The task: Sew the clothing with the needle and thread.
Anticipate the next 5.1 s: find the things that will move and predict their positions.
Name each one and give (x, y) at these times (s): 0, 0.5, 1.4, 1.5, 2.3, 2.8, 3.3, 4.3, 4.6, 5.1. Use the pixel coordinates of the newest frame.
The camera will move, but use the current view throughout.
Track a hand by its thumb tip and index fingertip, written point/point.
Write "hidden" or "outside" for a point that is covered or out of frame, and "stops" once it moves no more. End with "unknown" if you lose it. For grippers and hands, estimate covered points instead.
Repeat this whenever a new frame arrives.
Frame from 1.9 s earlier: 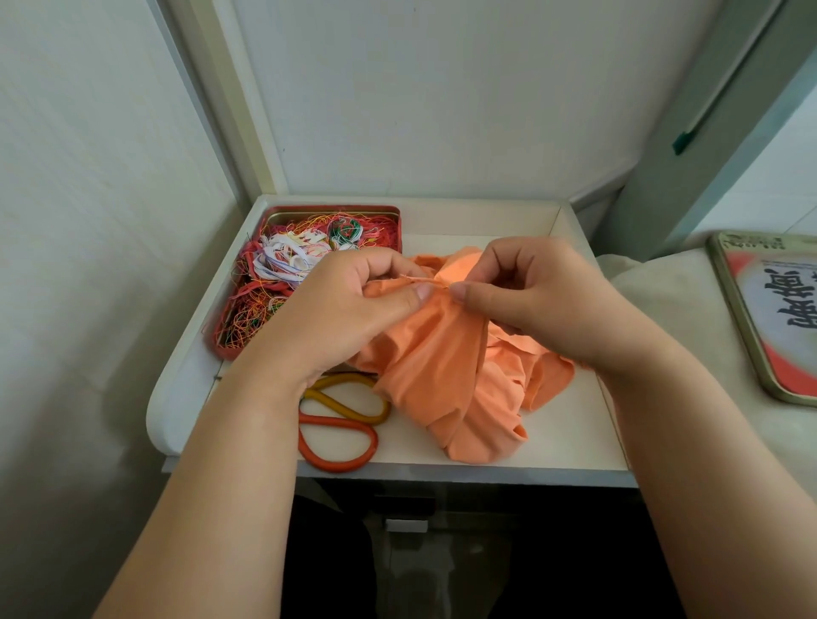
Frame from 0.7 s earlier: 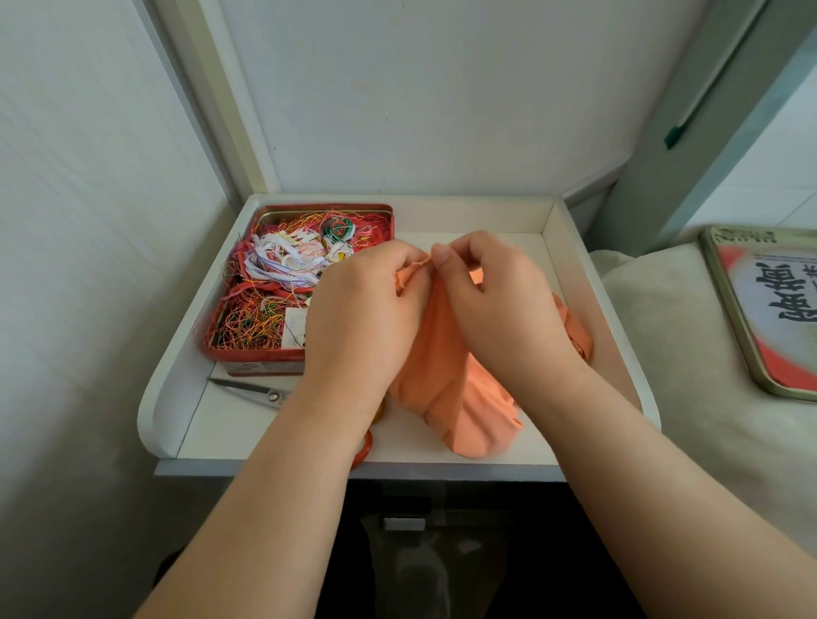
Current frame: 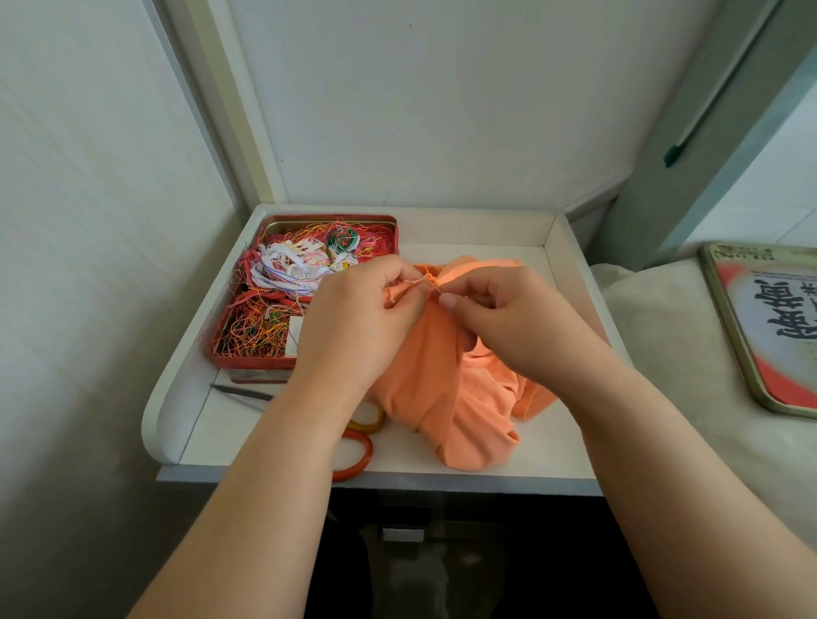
orange garment: (451, 370) (456, 373) (473, 379) (479, 379) (481, 381) (476, 366) (478, 364) (479, 370) (485, 371) (476, 368)
sewing needle with orange thread: (434, 288) (440, 274) (478, 282) (505, 250) (526, 243) (565, 223) (633, 236) (571, 243) (616, 254) (545, 261)
left hand: (424, 281)/(426, 284) (441, 282)/(450, 281) (476, 329)/(477, 330) (483, 354)/(476, 359) (496, 360)/(474, 391) (425, 283)/(445, 316) (431, 291)/(439, 325) (459, 320)/(458, 355) (470, 333)/(464, 365) (435, 292)/(446, 326)
right hand: (442, 294)/(432, 303) (442, 274)/(450, 256) (479, 255)/(464, 286) (505, 244)/(494, 272) (530, 234)/(524, 247) (578, 224)/(558, 221) (638, 236)/(613, 220) (549, 245)/(567, 246) (593, 259)/(615, 255) (533, 289)/(531, 297)

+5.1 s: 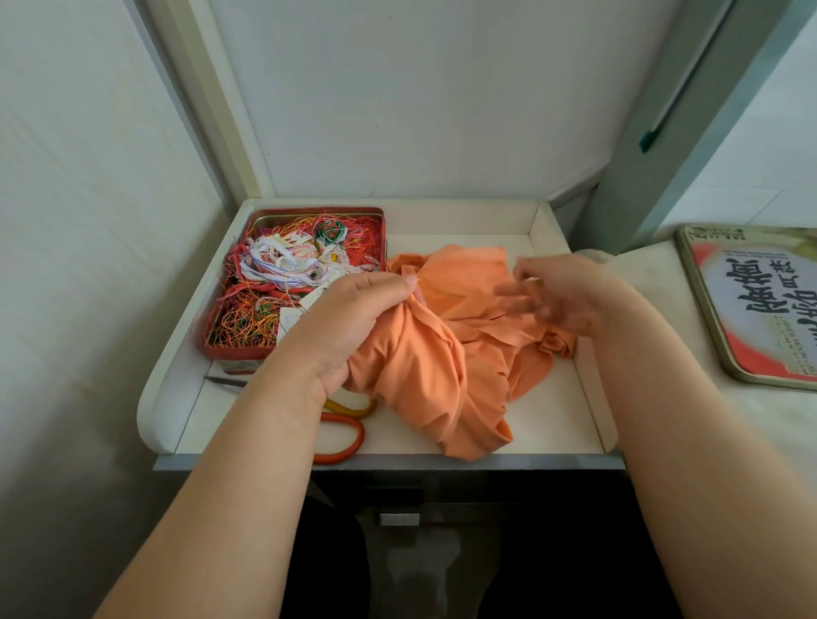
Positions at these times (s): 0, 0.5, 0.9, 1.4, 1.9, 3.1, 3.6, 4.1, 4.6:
orange garment: (460, 347) (436, 356) (434, 354) (433, 354) (441, 358) (449, 358) (455, 353) stops
sewing needle with orange thread: (524, 245) (429, 256) (417, 274) (415, 274) (424, 276) (435, 276) (498, 234) (526, 205) (527, 204)
left hand: (418, 276)/(429, 308) (406, 262)/(415, 277) (401, 264)/(399, 300) (391, 265)/(394, 285) (420, 280)/(419, 285) (426, 283)/(433, 287) (472, 293)/(438, 339) (452, 332)/(423, 361) (401, 292)/(390, 319)
right hand: (516, 274)/(514, 281) (434, 242)/(425, 277) (423, 271)/(422, 301) (422, 271)/(436, 303) (431, 270)/(449, 299) (441, 240)/(443, 302) (499, 218)/(482, 243) (514, 202)/(497, 233) (521, 197)/(492, 234)

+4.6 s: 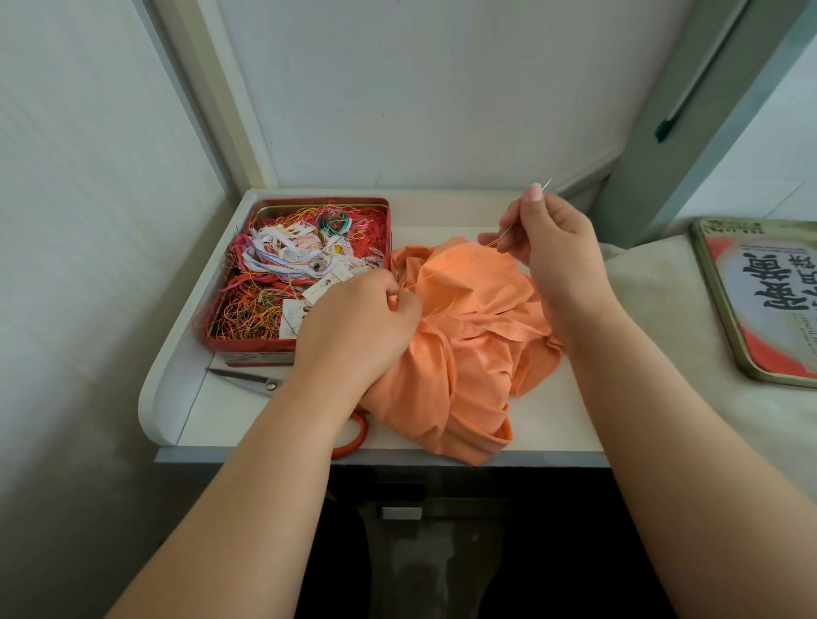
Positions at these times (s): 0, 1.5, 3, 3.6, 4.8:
orange garment: (462, 347) (464, 348) (469, 348) (459, 345) (437, 361)
sewing needle with orange thread: (539, 194) (536, 181) (599, 209) (532, 236) (428, 303)
left hand: (406, 285)/(395, 312) (434, 255)/(449, 237) (447, 338)/(448, 335) (414, 285)/(416, 285) (413, 298)/(416, 311)
right hand: (531, 187)/(501, 225) (524, 177)/(505, 206) (585, 214)/(599, 233) (519, 228)/(508, 261) (446, 288)/(453, 310)

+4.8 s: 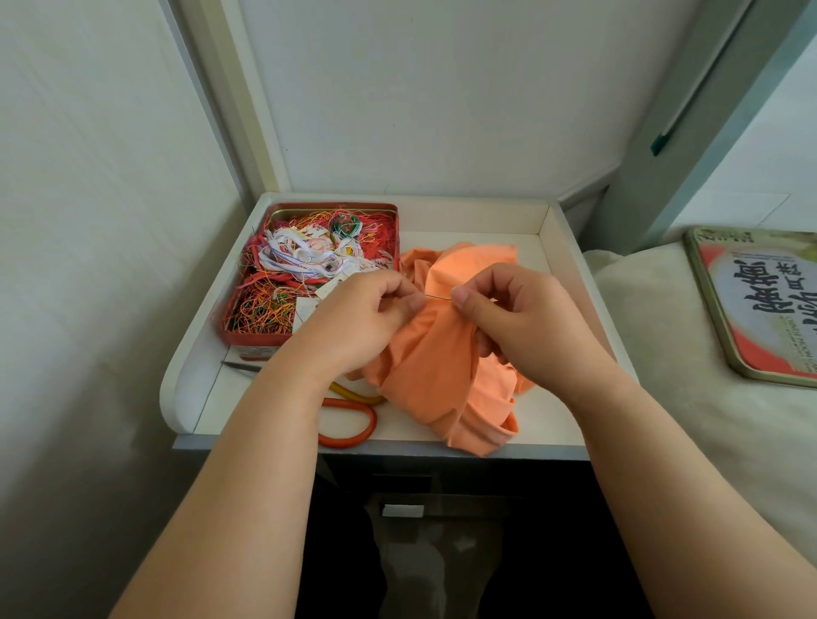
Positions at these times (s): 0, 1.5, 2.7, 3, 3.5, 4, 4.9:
orange garment: (447, 354) (460, 356) (469, 355) (476, 349) stops
sewing needle with orange thread: (439, 299) (453, 280) (518, 235) (533, 261) (565, 217) (586, 209) (607, 211)
left hand: (424, 295)/(426, 307) (446, 277)/(451, 276) (470, 316)/(478, 315) (469, 319)/(470, 314) (463, 322)/(468, 337) (483, 283)/(461, 338) (465, 360)/(477, 386)
right hand: (456, 285)/(462, 306) (459, 278)/(459, 322) (510, 238)/(493, 260) (527, 272)/(537, 277) (556, 226)/(566, 241) (572, 218)/(578, 232) (593, 225)/(593, 238)

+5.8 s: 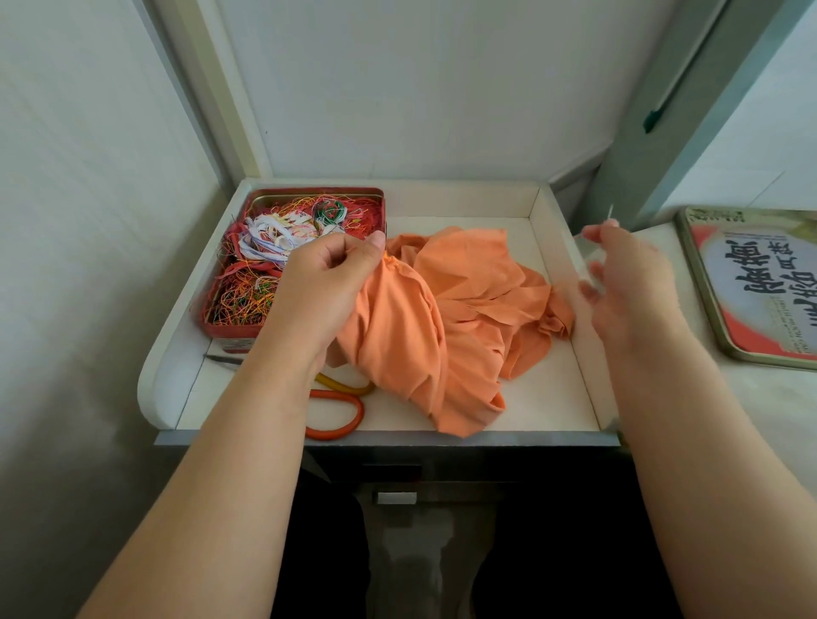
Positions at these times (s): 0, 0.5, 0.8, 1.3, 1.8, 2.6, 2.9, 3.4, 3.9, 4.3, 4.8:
orange garment: (449, 327) (449, 327) (462, 311) (458, 325) (458, 335) (447, 335) (441, 336) (439, 335) (447, 336) (441, 337) (439, 336)
sewing needle with orange thread: (609, 217) (472, 207) (515, 161) (465, 209) (456, 209) (435, 281) (431, 280) (432, 278) (442, 264) (428, 261) (420, 268)
left hand: (381, 232)/(372, 272) (425, 237)/(420, 290) (412, 259)/(397, 299) (430, 345)/(406, 323) (449, 306)/(452, 311) (433, 278)/(429, 267) (434, 295)/(423, 280) (415, 267)/(416, 265) (433, 270)/(432, 269) (421, 256)/(423, 261) (402, 251)/(405, 256)
right hand: (602, 224)/(580, 226) (476, 216)/(458, 235) (525, 171)/(506, 190) (472, 212)/(462, 232) (467, 218)/(455, 230) (445, 283)/(451, 300) (444, 282)/(451, 296) (446, 279)/(455, 294) (453, 264)/(462, 275) (430, 256)/(444, 272) (427, 274)/(435, 306)

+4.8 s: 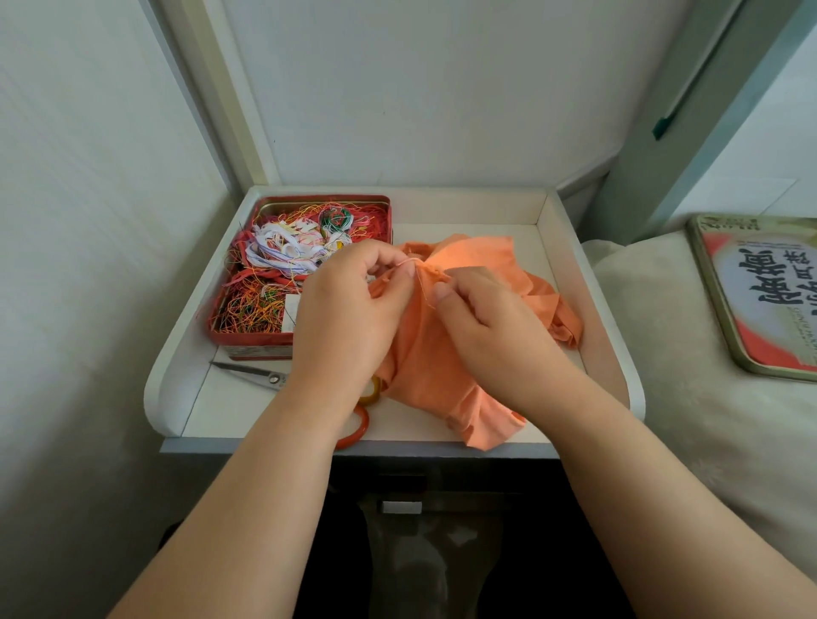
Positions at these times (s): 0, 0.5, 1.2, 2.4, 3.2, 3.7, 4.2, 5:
orange garment: (444, 347) (449, 348) (463, 343) (474, 344) stops
sewing needle with orange thread: (425, 278) (429, 279) (547, 203) (462, 257) (480, 268) (468, 242) (492, 249) (563, 218)
left hand: (407, 261)/(411, 266) (415, 264)/(419, 267) (434, 276)/(439, 277) (454, 297)/(461, 303) (479, 300)/(480, 308) (446, 277)/(452, 295) (464, 294)/(466, 307) (472, 339)/(469, 345)
right hand: (432, 284)/(441, 316) (435, 294)/(439, 315) (533, 210)/(518, 252) (522, 223)/(513, 258) (489, 237)/(469, 256) (509, 222)/(516, 281) (485, 244)/(463, 262) (558, 205)/(542, 222)

